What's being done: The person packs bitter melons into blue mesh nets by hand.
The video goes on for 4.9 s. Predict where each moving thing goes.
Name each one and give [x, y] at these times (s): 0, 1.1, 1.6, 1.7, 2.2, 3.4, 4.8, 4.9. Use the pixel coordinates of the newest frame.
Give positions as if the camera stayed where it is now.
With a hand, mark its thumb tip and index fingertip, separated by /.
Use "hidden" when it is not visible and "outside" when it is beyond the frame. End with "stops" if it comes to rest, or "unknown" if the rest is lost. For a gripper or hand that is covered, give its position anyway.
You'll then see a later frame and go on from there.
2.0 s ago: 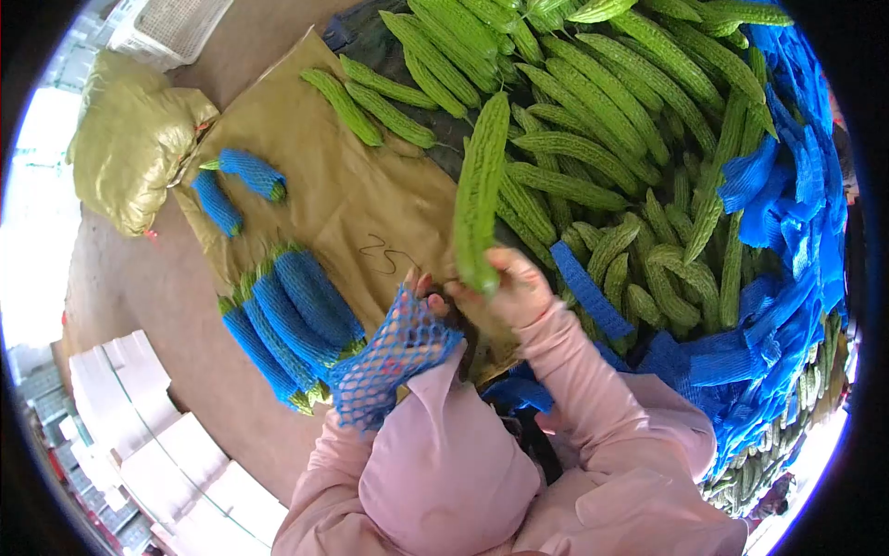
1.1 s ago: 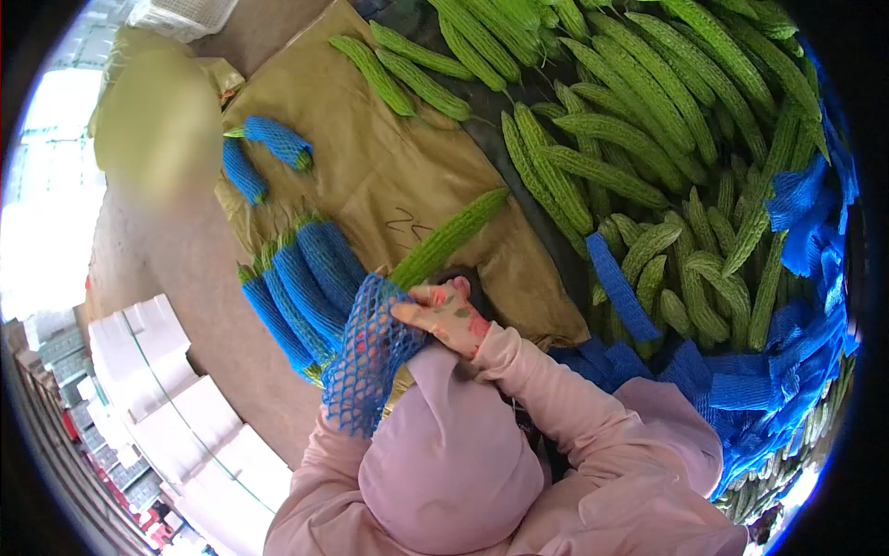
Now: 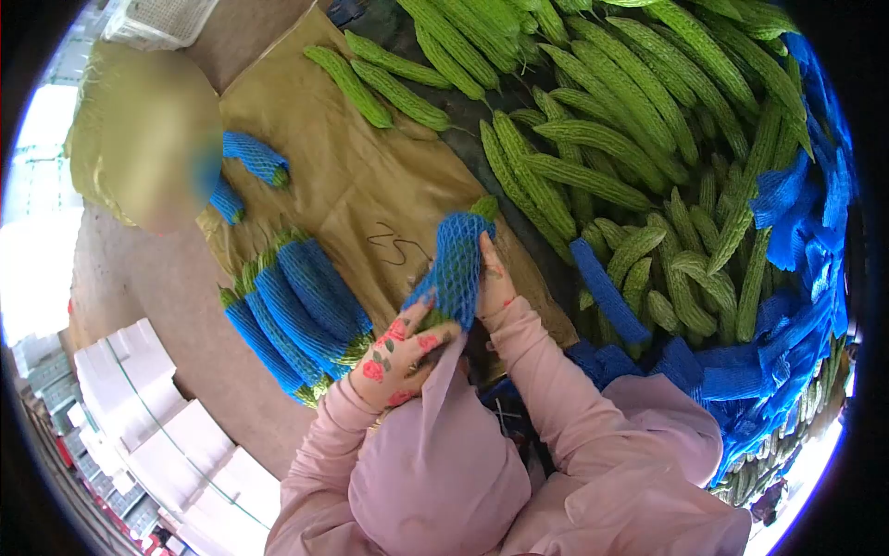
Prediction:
green bitter melon: [456, 267] [408, 266] [429, 289] [446, 288] [460, 288] [360, 245] [293, 322] [293, 322]
blue mesh net sleeve: [453, 270] [424, 292] [445, 315] [459, 313] [471, 316] [374, 261] [296, 327] [296, 327]
blue mesh net sleeve: [607, 292] [607, 292] [607, 292] [607, 292] [607, 292] [607, 292] [539, 293] [505, 296]
left hand: [425, 351]/[438, 318] [393, 294]/[402, 291] [408, 341]/[401, 311] [412, 353]/[409, 326] [435, 355]/[434, 337] [363, 268]/[390, 234] [397, 296]/[397, 271] [437, 283]/[445, 266]
right hand: [483, 235]/[462, 241] [434, 306]/[428, 250] [463, 311]/[432, 288] [484, 295]/[435, 299] [503, 285]/[449, 299] [410, 314]/[413, 240] [550, 300]/[546, 274] [524, 305]/[513, 281]

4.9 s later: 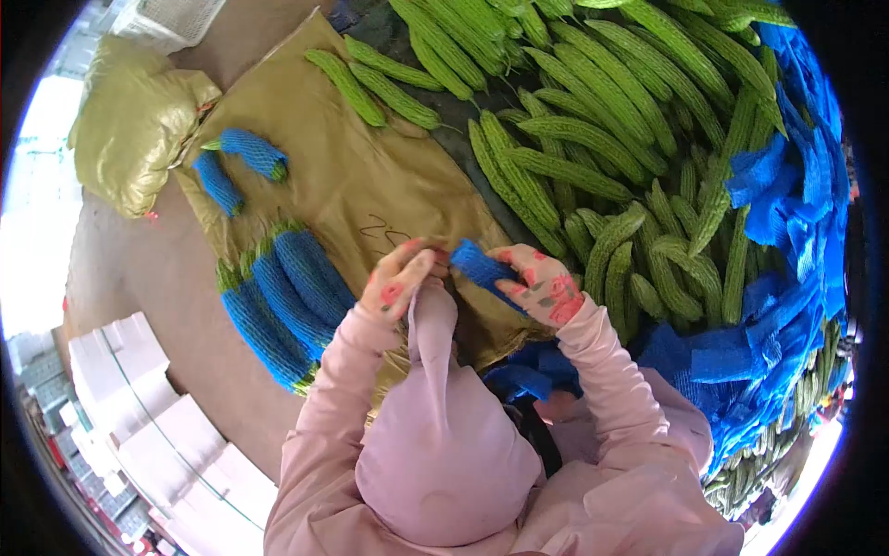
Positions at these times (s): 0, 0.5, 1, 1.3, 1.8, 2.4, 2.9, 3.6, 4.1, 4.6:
blue mesh net sleeve: [489, 272] [436, 239] [425, 264] [400, 260] [420, 228] [444, 246] [450, 232] [442, 236] [402, 251] [389, 271]
left hand: [424, 256]/[432, 243] [459, 264]/[462, 267] [438, 281]/[446, 280] [449, 284]/[442, 262] [423, 287]/[417, 271] [436, 299]/[436, 282] [427, 276]/[430, 253] [431, 231]/[437, 219] [397, 213]/[407, 206] [398, 201]/[405, 199]
right hand: [507, 280]/[495, 257] [468, 278]/[464, 232] [486, 266]/[460, 257] [457, 267]/[437, 255] [463, 287]/[448, 263] [456, 270]/[458, 255] [432, 285]/[431, 270] [420, 311]/[416, 302] [396, 351]/[396, 341] [523, 211]/[540, 183]

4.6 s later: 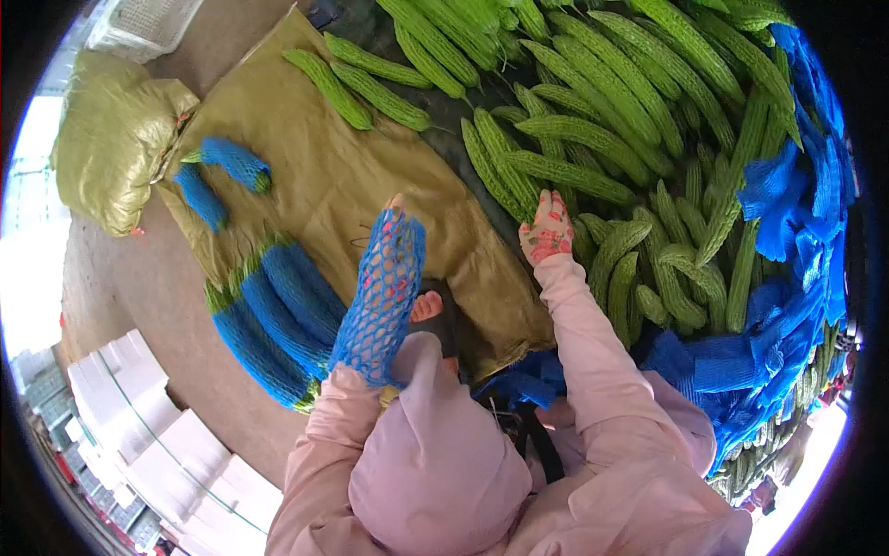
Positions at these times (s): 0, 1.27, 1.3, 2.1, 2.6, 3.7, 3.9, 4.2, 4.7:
blue mesh net sleeve: [382, 295] [340, 371] [339, 371] [354, 361] [385, 259] [431, 299] [411, 284] [329, 288] [252, 332]
green bitter melon: [508, 164] [418, 289] [411, 289] [397, 266] [388, 249] [412, 280] [399, 283] [323, 285] [250, 330]
left hand: [388, 218]/[396, 212] [397, 329]/[403, 303] [401, 327]/[405, 299] unknown
right hand: [523, 219]/[541, 189] [466, 274]/[452, 235] [451, 272]/[440, 228] [382, 299]/[382, 303] [419, 202]/[427, 202] [479, 282]/[407, 280] [441, 290]/[396, 272] [380, 309]/[373, 260] [468, 308]/[466, 284]

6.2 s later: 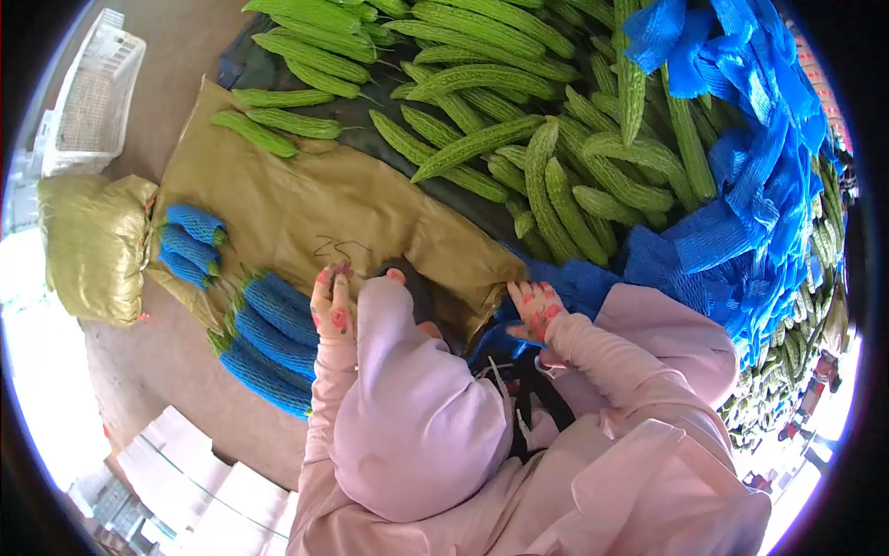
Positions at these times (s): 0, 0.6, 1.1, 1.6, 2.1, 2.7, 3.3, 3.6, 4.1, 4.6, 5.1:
blue mesh net sleeve: hidden [456, 209] [407, 221] [369, 188] [371, 238] [420, 183] [403, 226] [395, 216] [330, 233] [335, 255] [355, 272]
left hand: [343, 278]/[345, 266] [388, 234]/[396, 209] [362, 243]/[361, 233] [372, 239]/[377, 232] [339, 253]/[346, 245] [390, 248]/[396, 234] [412, 273]/[421, 248] [402, 254]/[404, 227] [366, 246]/[361, 215] [363, 230]/[348, 202] [375, 244]/[367, 219]
right hand: [516, 313]/[516, 298] [504, 225]/[500, 215] [465, 217]/[467, 204] [375, 271]/[377, 214] [397, 232]/[381, 228] [398, 229]/[402, 224] [370, 286]/[368, 275] [386, 290]/[388, 278] [352, 319]/[354, 307] [379, 286]/[381, 286] [454, 155]/[442, 146]

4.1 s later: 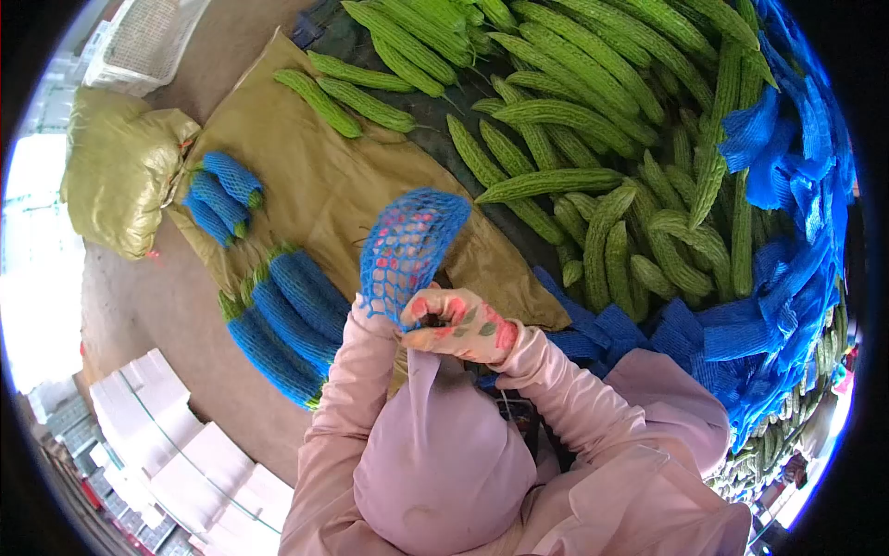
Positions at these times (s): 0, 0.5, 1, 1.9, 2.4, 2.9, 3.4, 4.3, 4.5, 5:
green bitter melon: [549, 182] [549, 182] [543, 183] [380, 256] [375, 247] [387, 236] [330, 247] [213, 186] stops
blue mesh net sleeve: [408, 247] [395, 264] [403, 281] [357, 320] [353, 308] [384, 231] [328, 247] [211, 183] stops
left hand: [434, 266]/[435, 232] [424, 242]/[417, 209] [430, 258]/[427, 229] [388, 297]/[393, 277] [387, 296]/[390, 279] [384, 297]/[378, 263] [343, 267]/[334, 246] [348, 281]/[341, 263] [376, 295]/[377, 279] [438, 270]/[442, 256]
right hand: [409, 343]/[413, 330] [435, 309]/[434, 308] [528, 188]/[518, 175] [401, 290]/[389, 266] [372, 255]/[375, 254] [431, 214]/[430, 219] [361, 266]/[369, 235] [552, 336]/[553, 314] [563, 337]/[566, 329] [552, 293]/[558, 285]

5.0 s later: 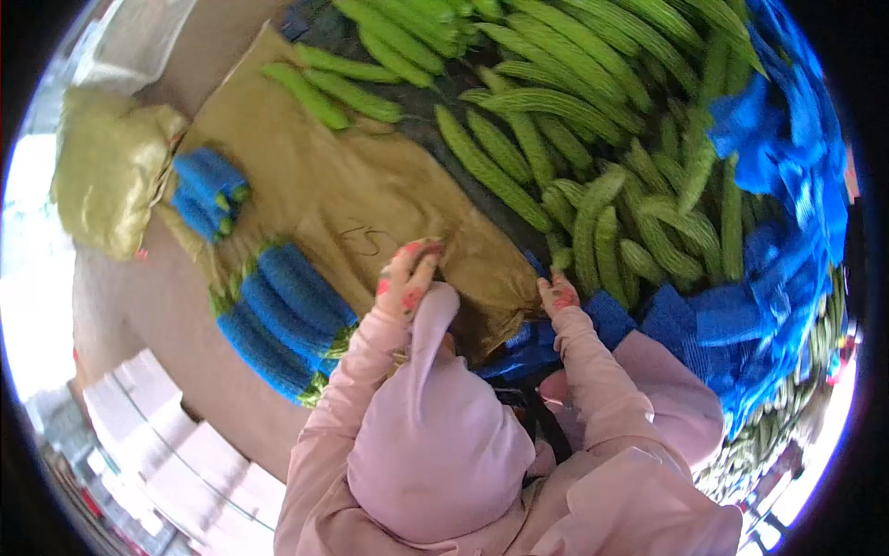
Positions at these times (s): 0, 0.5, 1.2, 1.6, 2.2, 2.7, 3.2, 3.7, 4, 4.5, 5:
blue mesh net sleeve: [542, 275] [472, 255] [409, 241] [431, 212] [461, 231] [448, 237] [406, 239] [366, 248] [369, 280] [373, 279] [291, 318]
green bitter melon: [488, 171] [488, 171] [488, 171] [488, 171] [488, 171] [488, 171] [488, 171] [488, 171] [488, 171] [460, 166] [400, 231]
left hand: [426, 257]/[430, 244] [404, 242]/[417, 223] [419, 256]/[420, 253] [449, 264]/[451, 249] [420, 239]/[432, 224] [453, 244]/[457, 221] [409, 227]/[416, 204] [358, 204]/[387, 183] [372, 208]/[393, 208] [392, 207]/[385, 200] [336, 275]/[330, 242]
right hand: [542, 281]/[548, 274] [485, 251]/[475, 238] [429, 274]/[432, 223] [450, 255]/[447, 241] [439, 273]/[442, 262] [415, 296]/[416, 286] [383, 318]/[385, 308] [399, 290]/[401, 289] [495, 209]/[515, 186] [482, 206]/[496, 182] [432, 237]/[416, 209]

